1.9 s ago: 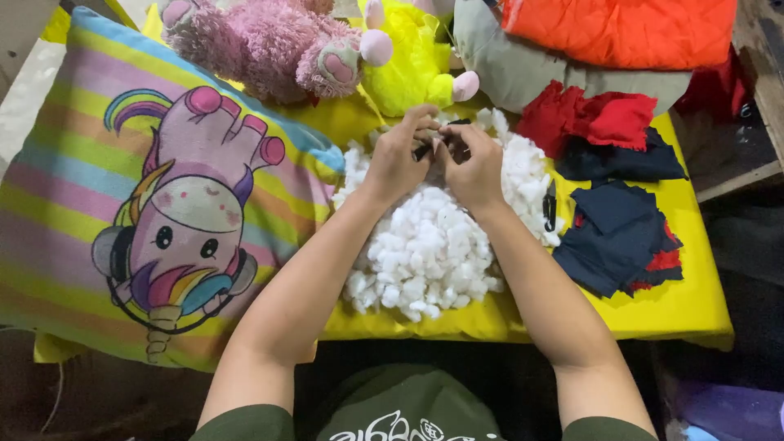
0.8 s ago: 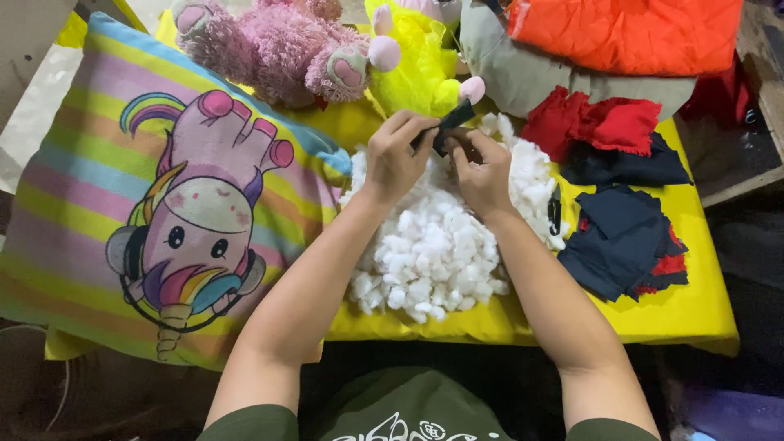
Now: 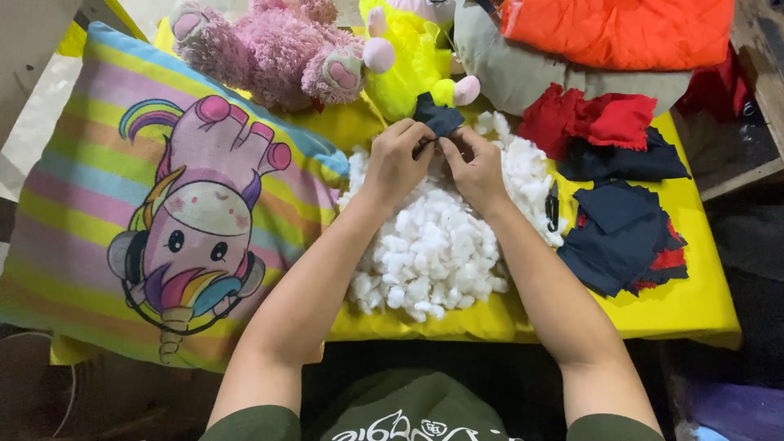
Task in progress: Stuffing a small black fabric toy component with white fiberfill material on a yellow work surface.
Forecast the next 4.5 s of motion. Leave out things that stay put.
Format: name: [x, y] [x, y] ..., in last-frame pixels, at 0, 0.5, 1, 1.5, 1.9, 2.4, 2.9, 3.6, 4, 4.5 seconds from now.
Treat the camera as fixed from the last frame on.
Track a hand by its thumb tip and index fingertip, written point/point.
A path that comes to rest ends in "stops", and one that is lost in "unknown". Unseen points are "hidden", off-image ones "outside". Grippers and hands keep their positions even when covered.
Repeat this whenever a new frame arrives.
right hand: [440, 135]/[439, 142] [442, 137]/[436, 144] [441, 142]/[439, 148] [444, 137]/[439, 147] [446, 138]/[440, 146] [447, 133]/[457, 136] [446, 135]/[451, 127] [438, 139]/[441, 134] [441, 135]/[448, 134] [446, 139]/[449, 136]

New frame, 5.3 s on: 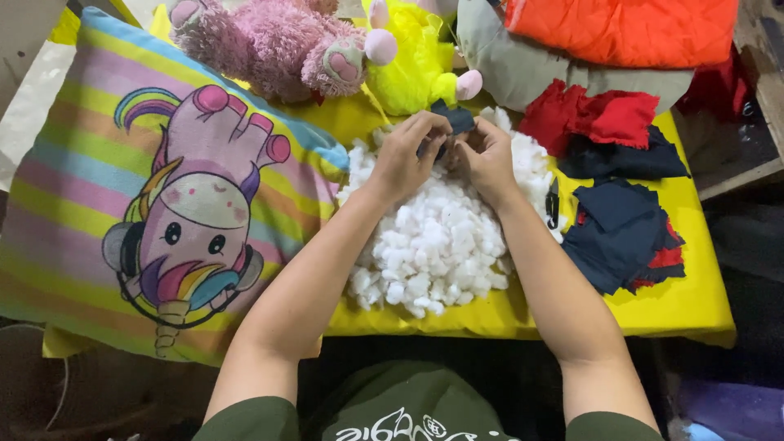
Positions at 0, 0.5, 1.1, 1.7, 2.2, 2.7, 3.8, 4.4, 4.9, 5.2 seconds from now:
small black fabric toy piece: [450, 123] [448, 121] [448, 133] [433, 142] [432, 141] [433, 146] [428, 141] [425, 138] [428, 126] [437, 140]
left hand: [440, 132]/[450, 132] [442, 131]/[448, 134] [435, 118]/[429, 102] [436, 136]/[435, 127] [444, 139]/[434, 128] [439, 124]/[432, 129] [436, 118]/[433, 123] [428, 109]/[429, 119] [439, 115]/[422, 125] [439, 121]/[435, 122]
right hand: [448, 140]/[453, 137] [450, 138]/[454, 130] [450, 133]/[454, 129] [454, 144]/[452, 131] [449, 137]/[446, 131] [449, 144]/[447, 137] [444, 147]/[447, 132] stops

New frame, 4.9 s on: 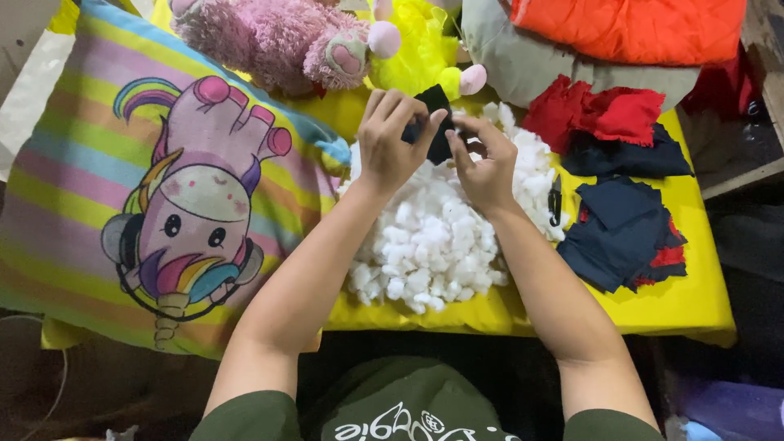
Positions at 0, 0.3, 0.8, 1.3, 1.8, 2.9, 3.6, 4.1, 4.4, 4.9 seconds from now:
small black fabric toy piece: [432, 123] [441, 137] [445, 139] [446, 142] [445, 141] [445, 140] [445, 137] [444, 137] [445, 133] [440, 130]
left hand: [443, 112]/[427, 121] [443, 118]/[439, 119] [445, 125]/[447, 119] [448, 129]/[450, 128] [446, 131]/[444, 129] [444, 126]/[445, 129] [439, 121]/[441, 125] [441, 122]/[441, 126] [440, 121]/[444, 119] [435, 131]/[451, 111]
right hand: [448, 129]/[450, 120] [463, 128]/[449, 124] [465, 121]/[469, 115] [458, 124]/[468, 113] [459, 127]/[469, 116] [455, 125]/[469, 115] [472, 119]/[488, 103] [450, 136]/[450, 130] [453, 136]/[447, 127] [457, 124]/[453, 121]

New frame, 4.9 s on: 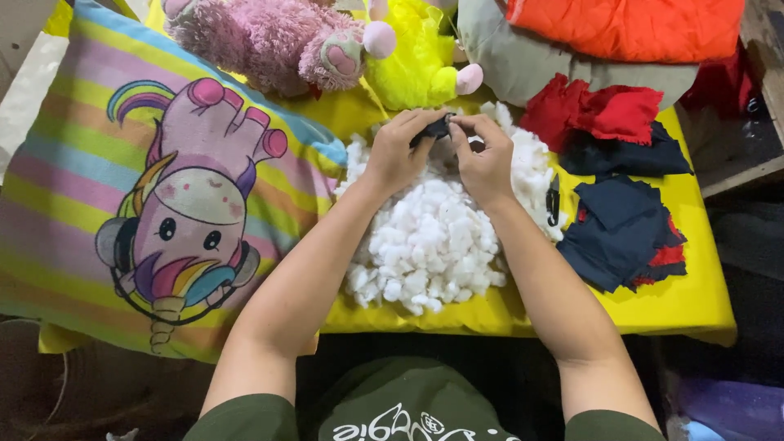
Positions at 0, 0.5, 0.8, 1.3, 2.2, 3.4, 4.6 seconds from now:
small black fabric toy piece: [436, 129] [430, 130] [424, 128] [441, 143] [435, 136] [456, 119] [457, 121]
small tuft of white fiberfill: hidden hidden hidden hidden hidden [398, 127] [412, 107]
left hand: [431, 130]/[447, 110] [429, 121]/[445, 109] [426, 112]/[435, 107] [436, 124]/[440, 127] [437, 121]/[438, 118] [395, 141]/[391, 121] [419, 103]/[414, 117]
right hand: [452, 123]/[449, 120] [439, 146]/[439, 123] [432, 148]/[430, 124] [425, 155]/[431, 141] [446, 130]/[448, 129] [464, 115]/[467, 131] [458, 119]/[468, 115]

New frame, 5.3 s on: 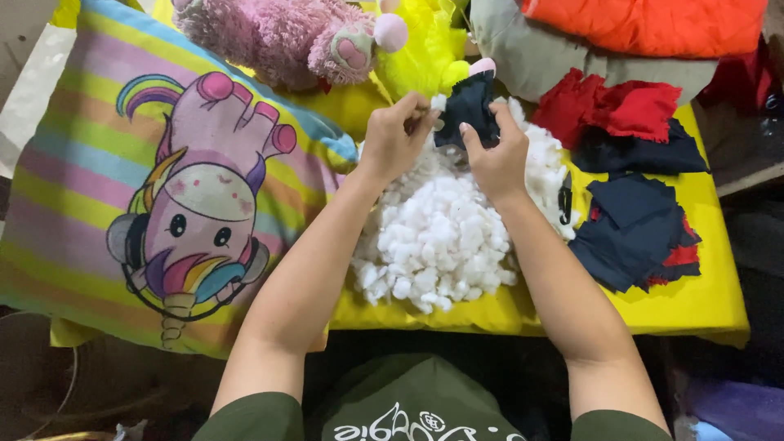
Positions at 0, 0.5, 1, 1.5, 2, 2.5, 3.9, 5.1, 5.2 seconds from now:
small tuft of white fiberfill: [436, 110] [438, 114] [441, 121] [438, 115] [433, 120] [413, 116] [449, 112] [418, 126] [415, 122]
left hand: [434, 109]/[430, 114] [443, 112]/[439, 108] [438, 120]/[445, 108] [433, 114]/[437, 111] [431, 112]/[440, 110] [424, 104]/[424, 90] [443, 120]/[443, 111] [442, 109]/[428, 129] [440, 107]/[426, 125]
right hand: [463, 123]/[483, 104] [459, 125]/[480, 103] [456, 126]/[471, 108] [453, 128]/[471, 109] [453, 127]/[470, 109] [454, 130]/[473, 111] [455, 130]/[468, 119] stops

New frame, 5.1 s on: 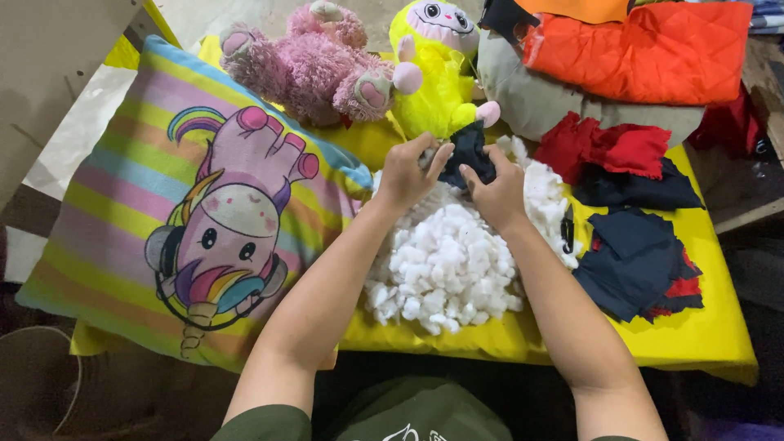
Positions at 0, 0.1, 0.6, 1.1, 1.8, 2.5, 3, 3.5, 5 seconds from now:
small tuft of white fiberfill: [429, 157] [426, 153] [444, 142] [433, 151] hidden hidden hidden hidden [427, 139]
left hand: [451, 142]/[438, 159] [450, 140]/[437, 156] [442, 136]/[442, 144] [438, 136]/[428, 149] [443, 143]/[435, 158] [457, 153]/[439, 167] [458, 159]/[451, 163] [458, 149]/[452, 155] [427, 151]/[449, 135]
right hand: [458, 162]/[473, 150] [459, 162]/[473, 150] [462, 161]/[474, 156] [460, 162]/[473, 158] [460, 163]/[471, 162] stops

